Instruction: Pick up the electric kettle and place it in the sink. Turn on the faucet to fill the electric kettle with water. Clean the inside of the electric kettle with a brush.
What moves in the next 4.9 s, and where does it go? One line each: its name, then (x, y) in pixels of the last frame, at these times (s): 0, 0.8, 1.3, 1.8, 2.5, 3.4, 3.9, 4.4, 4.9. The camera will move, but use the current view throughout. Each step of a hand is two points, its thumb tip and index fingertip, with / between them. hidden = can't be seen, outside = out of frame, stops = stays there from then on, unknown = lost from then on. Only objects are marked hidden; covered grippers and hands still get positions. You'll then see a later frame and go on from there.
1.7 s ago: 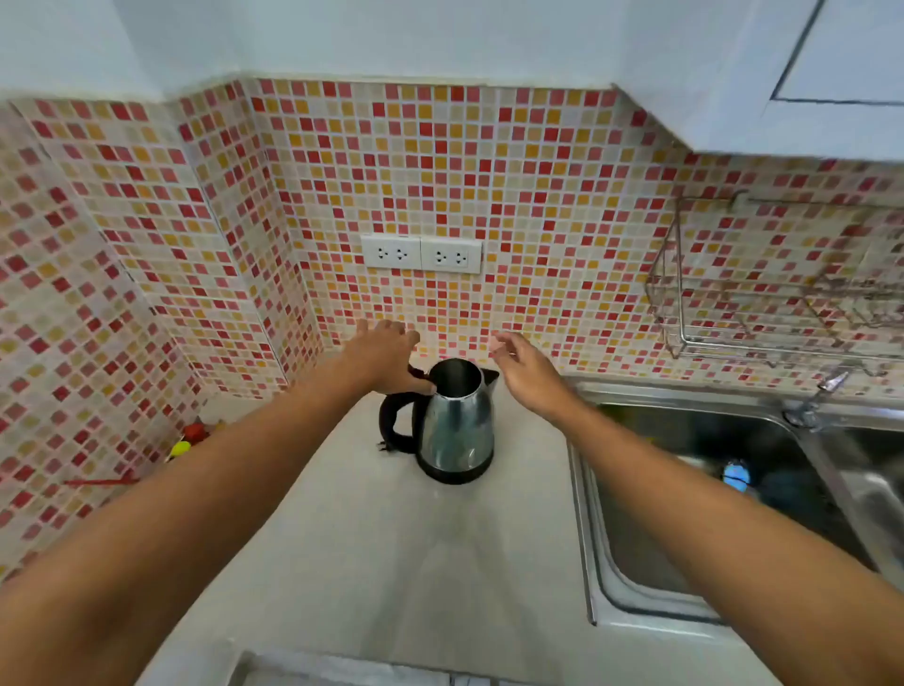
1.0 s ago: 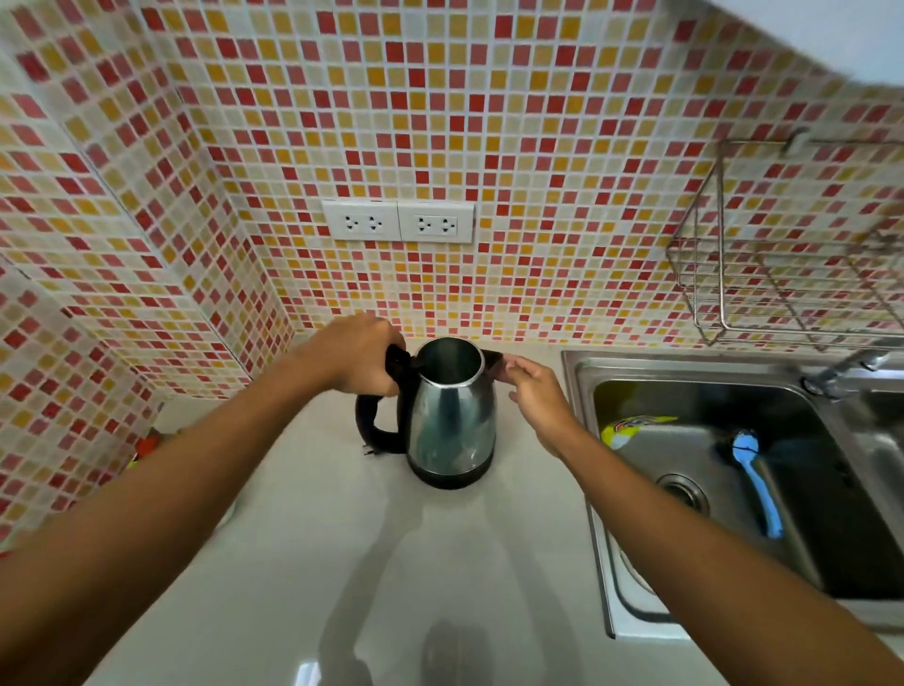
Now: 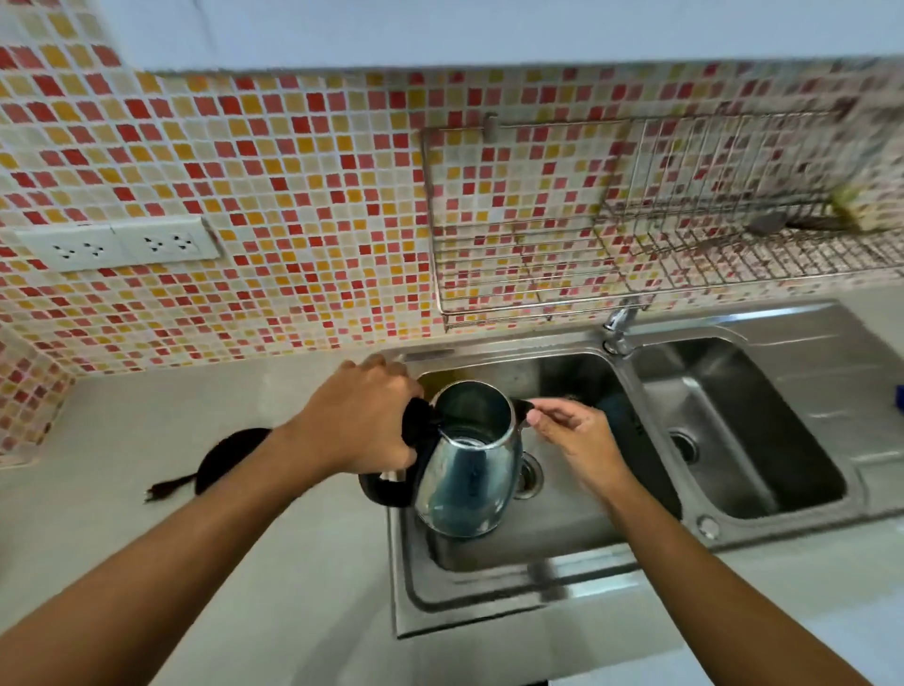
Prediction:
steel electric kettle: (463, 464) (563, 434) (572, 428) stops
blue dish brush: (585, 439) (585, 439) (585, 439) (585, 439) (601, 419) (571, 419) hidden hidden hidden
left hand: (420, 452)/(421, 416) (543, 448)/(520, 425) (552, 447)/(531, 431) (553, 444)/(532, 427) (561, 448)/(529, 413) (567, 440)/(536, 422) stops
right hand: (535, 420)/(531, 407) (640, 343)/(641, 341) (635, 346)/(630, 344) (604, 482)/(594, 472) (611, 435)/(618, 420) (593, 417)/(581, 409) (592, 416)/(588, 416) stops

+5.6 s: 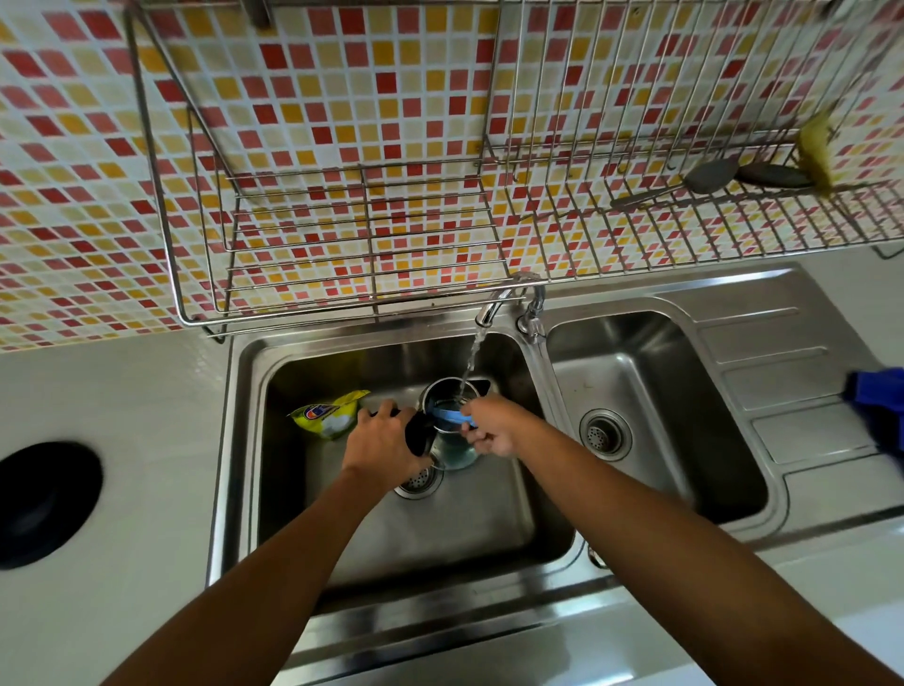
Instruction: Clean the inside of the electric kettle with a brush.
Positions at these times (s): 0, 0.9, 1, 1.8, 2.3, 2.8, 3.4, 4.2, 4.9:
blue dish brush: (451, 416) (465, 407) (455, 404) (463, 413) (468, 420) hidden hidden (468, 412) (475, 410)
right hand: (470, 417)/(460, 418) (493, 417)/(485, 417) (466, 415)/(466, 408) (460, 415)/(457, 401) (490, 416)/(486, 414) (469, 402)/(466, 398) (472, 409)/(471, 410) (492, 397)/(487, 404) (495, 408)/(486, 413)

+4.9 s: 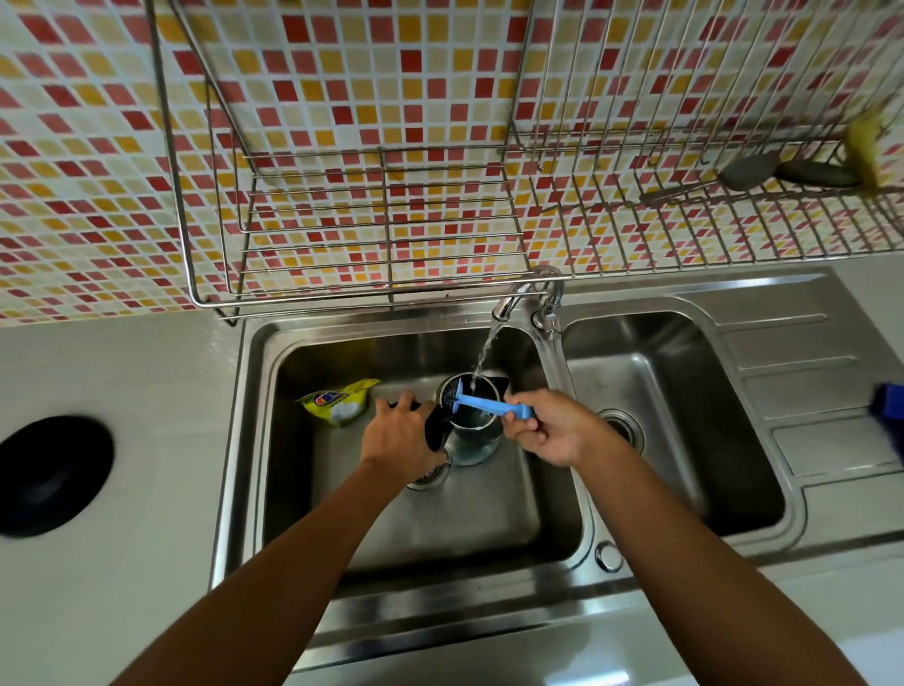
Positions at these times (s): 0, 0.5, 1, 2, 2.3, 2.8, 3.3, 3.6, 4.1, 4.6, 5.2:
right hand: (507, 404)/(498, 409) (478, 410)/(479, 404) (473, 408)/(485, 392) (492, 417)/(483, 421) (487, 411)/(481, 399) (479, 408)/(476, 399) (481, 408)/(478, 401) (476, 423)/(480, 424) (526, 339)/(537, 364) (554, 316)/(554, 352) (483, 410)/(481, 400)

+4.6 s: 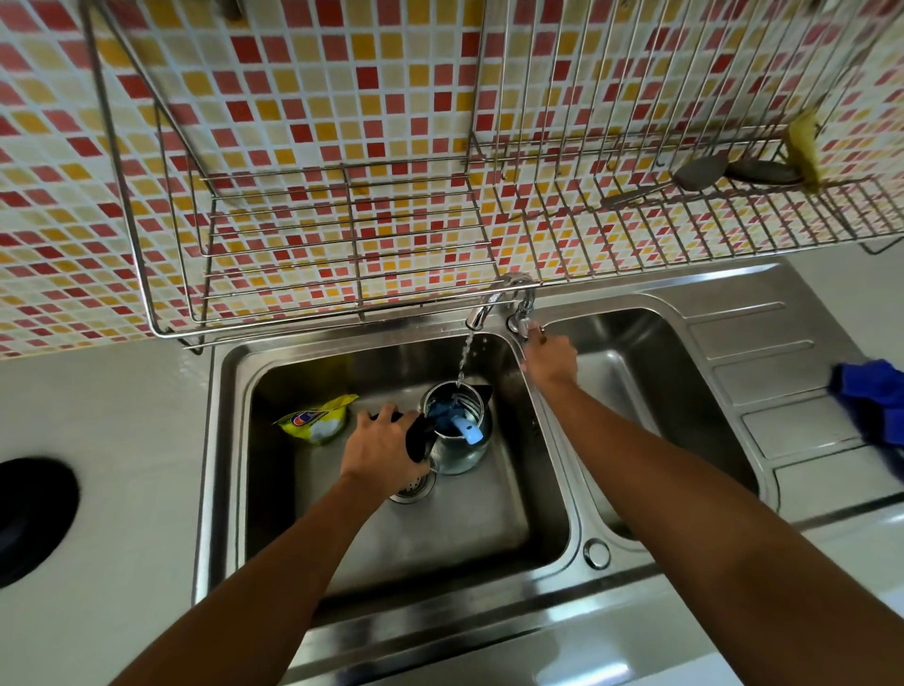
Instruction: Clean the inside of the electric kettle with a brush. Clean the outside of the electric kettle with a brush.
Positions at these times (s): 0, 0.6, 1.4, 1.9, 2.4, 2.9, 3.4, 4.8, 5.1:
steel electric kettle: (456, 430) (449, 431) (450, 433) (455, 435) (444, 435) (421, 430) (419, 424) (431, 432) (439, 429)
blue dish brush: (460, 421) hidden hidden (470, 419) (500, 436) (469, 450) (467, 428) (466, 438) (429, 448)
left hand: (427, 458)/(419, 417) (426, 459)/(417, 418) (435, 460)/(420, 420) (434, 466)/(417, 419) (426, 481)/(414, 430) (392, 470)/(391, 442) (388, 469)/(380, 442) (409, 461)/(400, 464) (405, 450)/(394, 451)
right hand: (528, 320)/(530, 356) (464, 418)/(462, 409) (463, 421)/(465, 414) (477, 432)/(465, 430) (513, 466)/(512, 443) (486, 485)/(486, 457) (477, 459)/(478, 433) (471, 478)/(478, 448) (447, 497)/(451, 458)

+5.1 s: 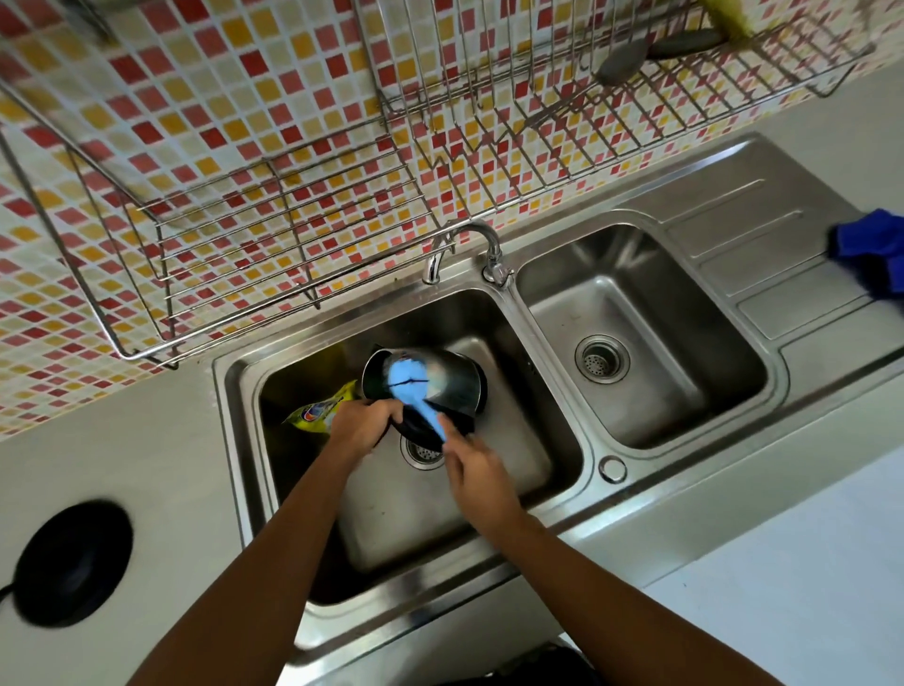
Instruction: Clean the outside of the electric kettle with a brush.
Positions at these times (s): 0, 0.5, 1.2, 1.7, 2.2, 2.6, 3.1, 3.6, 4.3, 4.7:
steel electric kettle: (431, 389) (424, 390) (417, 386) (420, 383) (416, 383) (409, 381) (417, 385) stops
blue dish brush: (425, 409) (432, 412) (457, 403) (432, 408) (449, 390) (465, 402) (481, 399) (439, 411) (467, 401) (448, 381)
left hand: (402, 415)/(394, 419) (392, 417)/(381, 422) (400, 420)/(389, 424) (395, 416)/(386, 423) (400, 422)/(391, 428) (393, 416)/(385, 426) (400, 425)/(391, 432) (405, 425)/(402, 425) (409, 426)/(394, 410) (395, 435)/(386, 404)
right hand: (452, 449)/(449, 413) (452, 458)/(448, 420) (465, 447)/(464, 411) (454, 448)/(450, 413) (477, 419)/(474, 393) (486, 427)/(485, 404) (491, 421)/(491, 396) (463, 443)/(457, 413) (483, 433)/(481, 407) (470, 407)/(465, 385)

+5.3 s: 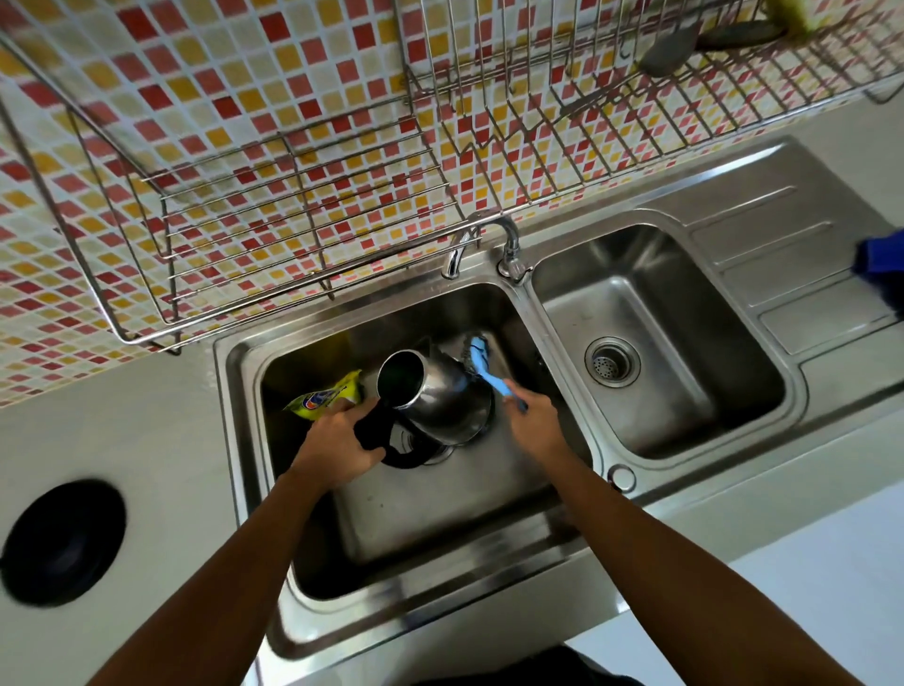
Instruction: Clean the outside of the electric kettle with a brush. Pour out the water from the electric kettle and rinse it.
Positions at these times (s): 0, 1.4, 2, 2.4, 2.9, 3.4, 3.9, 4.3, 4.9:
steel electric kettle: (432, 399) (442, 401) (445, 416) (440, 415) (430, 426) (346, 479) (320, 476) (311, 469) (315, 435)
blue dish brush: (493, 378) (514, 397) (502, 413) (514, 463) stops
left hand: (386, 451)/(374, 401) (397, 453)/(392, 399) (423, 464)/(408, 408) (335, 478)/(341, 446) (406, 451)/(397, 448) (357, 426)/(344, 418) (360, 409)/(348, 392) (372, 402)/(351, 379) (398, 392)/(380, 359)
right hand: (506, 400)/(505, 382) (520, 419)/(523, 399) (501, 424)/(513, 385) (396, 482)/(393, 420) (415, 421)/(418, 410) (416, 386)/(412, 381) (424, 389)/(419, 381) (431, 396)/(424, 390) (451, 396)/(443, 389)

